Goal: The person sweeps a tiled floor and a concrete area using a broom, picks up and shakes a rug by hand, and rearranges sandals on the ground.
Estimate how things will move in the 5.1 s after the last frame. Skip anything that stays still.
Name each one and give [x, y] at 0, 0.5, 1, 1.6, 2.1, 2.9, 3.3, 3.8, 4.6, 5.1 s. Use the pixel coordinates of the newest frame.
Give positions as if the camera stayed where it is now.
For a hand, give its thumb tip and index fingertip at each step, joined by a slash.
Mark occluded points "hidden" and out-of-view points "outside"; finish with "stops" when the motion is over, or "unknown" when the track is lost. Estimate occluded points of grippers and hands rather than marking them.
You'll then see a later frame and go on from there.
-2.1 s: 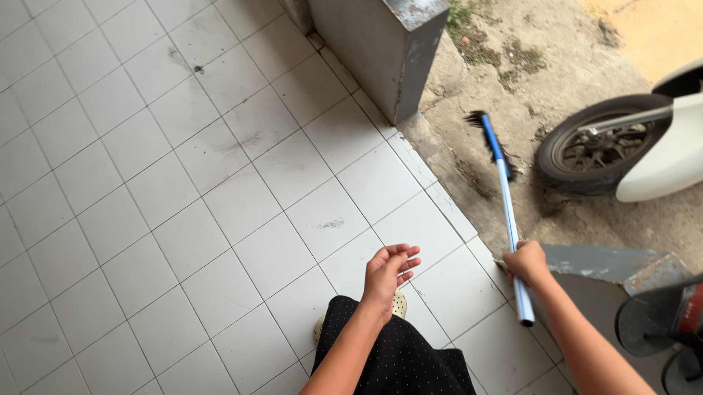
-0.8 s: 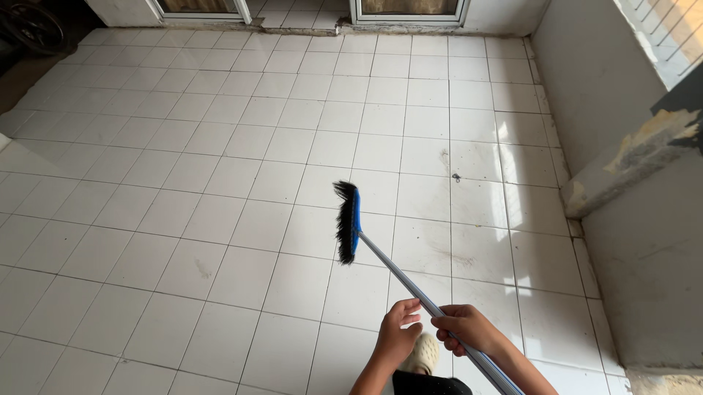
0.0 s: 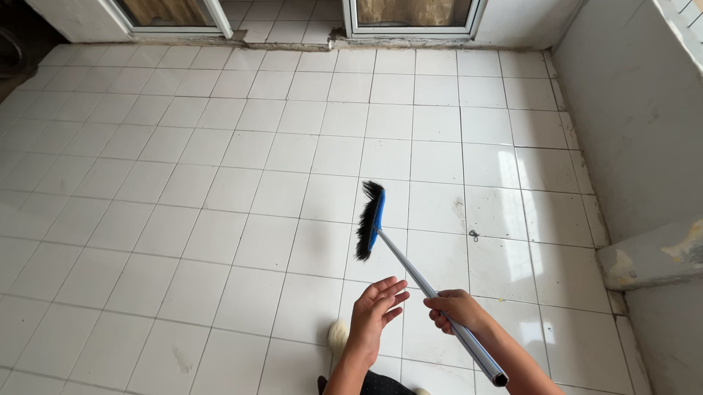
blue broom with black bristles: [409, 267] [384, 153] [395, 99] [514, 131] [504, 67] [545, 85] [534, 29] [586, 87] outside [644, 34]
left hand: [390, 295]/[396, 281] [344, 133]/[351, 134] [385, 68]/[390, 72] [475, 25]/[479, 30] [504, 6]/[510, 11] outside outside outside outside outside
right hand: [426, 300]/[432, 309] [391, 176]/[393, 182] [403, 118]/[403, 125] [510, 149]/[512, 150] [493, 79]/[491, 86] [516, 87]/[514, 90] [519, 41]/[518, 48] [576, 94]/[572, 96] [606, 12]/[613, 15] [641, 45]/[643, 47]

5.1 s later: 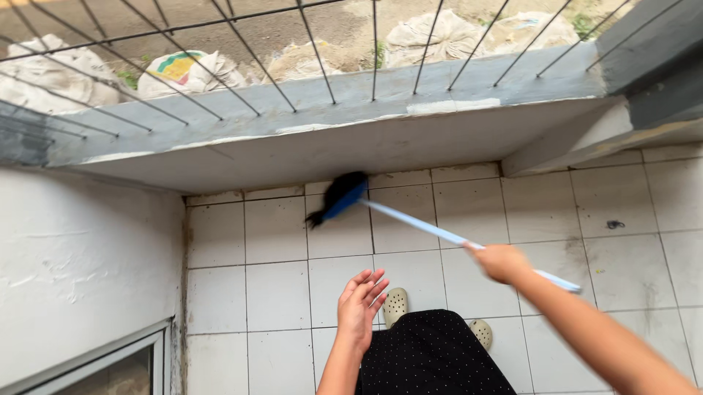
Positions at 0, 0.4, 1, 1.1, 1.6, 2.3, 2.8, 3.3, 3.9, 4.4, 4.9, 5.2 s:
blue broom with black bristles: [412, 222] [577, 241] [573, 244] [582, 249] [501, 274] [575, 285] [633, 276] [549, 303] outside [601, 300] [402, 238] [528, 226]
left hand: [368, 283]/[370, 271] [446, 251]/[451, 240] [501, 248]/[500, 238] [501, 252]/[501, 242] [508, 255]/[508, 247] [525, 262]/[521, 252] [555, 262]/[551, 253] [613, 265]/[605, 253] outside/[689, 264] [613, 277]/[607, 264] [440, 283]/[435, 274] [493, 272]/[489, 261]
right hand: [483, 255]/[463, 239] [617, 318]/[615, 294] [580, 300]/[587, 289] [586, 294]/[594, 284] [526, 342]/[528, 319] [602, 349]/[597, 350] [617, 323]/[615, 327] [584, 354]/[582, 356] outside [658, 369]/[640, 347] [460, 271]/[440, 255] [611, 269]/[584, 254]

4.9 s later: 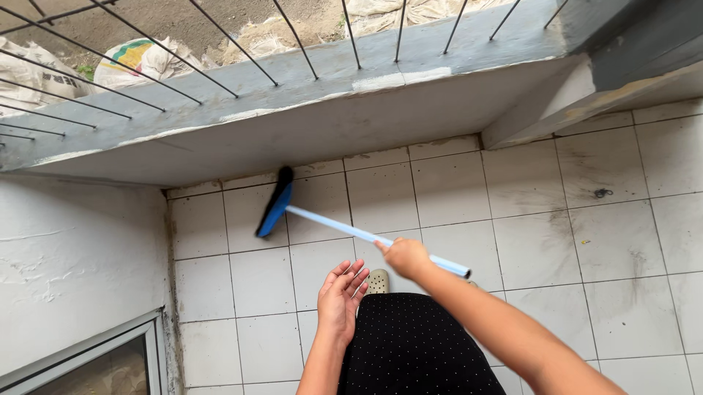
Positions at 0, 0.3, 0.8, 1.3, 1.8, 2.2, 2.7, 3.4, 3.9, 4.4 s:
blue broom with black bristles: [335, 225] [465, 202] [597, 229] [585, 264] outside [676, 317] outside outside outside outside
left hand: [349, 273]/[349, 262] [397, 258]/[398, 246] [555, 260]/[555, 250] [640, 253]/[637, 244] [678, 258]/[670, 248] outside outside outside outside outside
right hand: [395, 254]/[377, 239] [545, 241]/[521, 227] [667, 323]/[658, 302] [629, 318]/[609, 302] outside outside outside outside outside outside

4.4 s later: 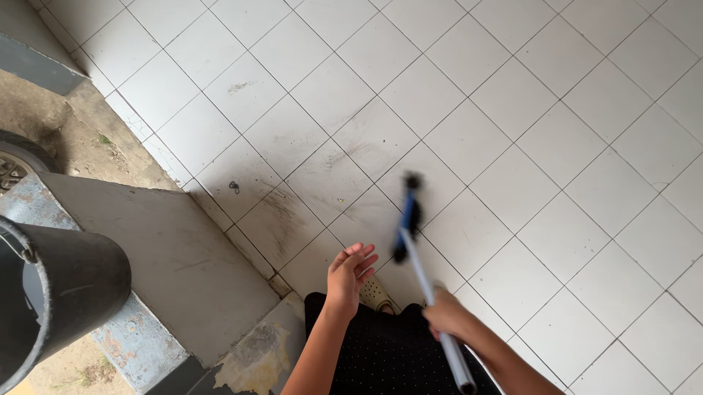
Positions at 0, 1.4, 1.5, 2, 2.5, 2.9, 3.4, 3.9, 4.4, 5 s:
blue broom with black bristles: [417, 263] [350, 163] [392, 139] [410, 80] [371, 15] outside [292, 24] outside outside outside
left hand: [358, 252]/[361, 246] [342, 188]/[343, 182] [344, 173]/[347, 167] [337, 77]/[336, 75] [342, 22]/[343, 19] [344, 14]/[345, 12] [298, 5]/[298, 7] outside outside outside
right hand: [433, 312]/[429, 296] [399, 217]/[398, 203] [441, 195]/[440, 181] [420, 119]/[423, 115] [435, 41]/[430, 41] [448, 23]/[452, 24] [342, 45]/[343, 50] outside outside outside

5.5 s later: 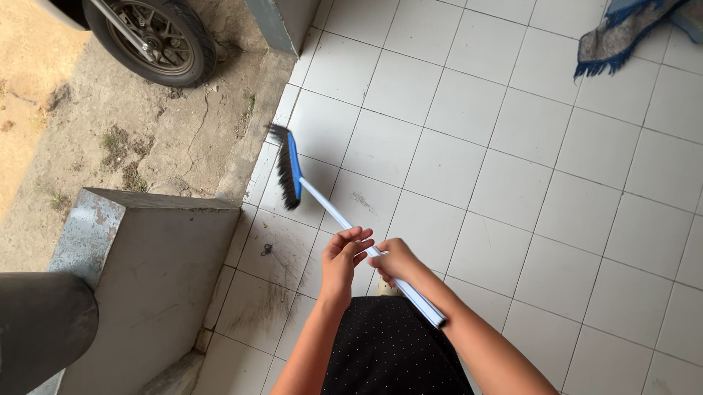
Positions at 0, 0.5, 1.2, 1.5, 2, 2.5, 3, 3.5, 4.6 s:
blue broom with black bristles: [331, 208] [471, 123] [211, 75] [303, 8] [166, 8] [141, 37] [166, 350] outside [149, 252]
left hand: [356, 242]/[360, 231] [326, 190]/[330, 179] [179, 64]/[187, 57] [163, 32]/[170, 27] [157, 16]/[160, 14] [172, 74]/[193, 88] [187, 343]/[195, 330] outside [158, 321]/[159, 318]
right hand: [373, 261]/[374, 258] [467, 170]/[470, 172] [256, 101]/[261, 104] [312, 41]/[319, 47] [205, 28]/[211, 31] [161, 21]/[171, 18] [183, 288]/[177, 299] [182, 357]/[175, 366] [146, 202]/[145, 210]

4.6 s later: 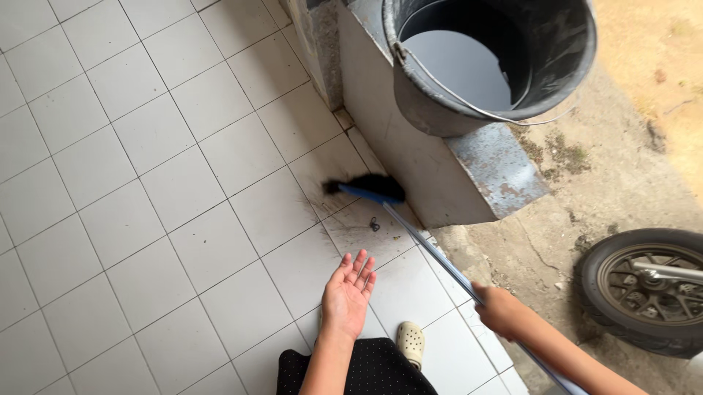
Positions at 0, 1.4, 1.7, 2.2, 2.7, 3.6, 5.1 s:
blue broom with black bristles: [431, 249] [292, 224] [306, 246] [377, 285] [425, 308] [460, 372] [444, 355]
left hand: [346, 262]/[351, 256] [292, 365]/[295, 352] [286, 379]/[287, 368] outside/[305, 388] outside/[325, 388] outside outside
right hand: [480, 307]/[475, 283] [345, 259]/[337, 239] [359, 281]/[353, 263] [453, 341]/[445, 315] [491, 382]/[484, 354] outside outside/[487, 394]

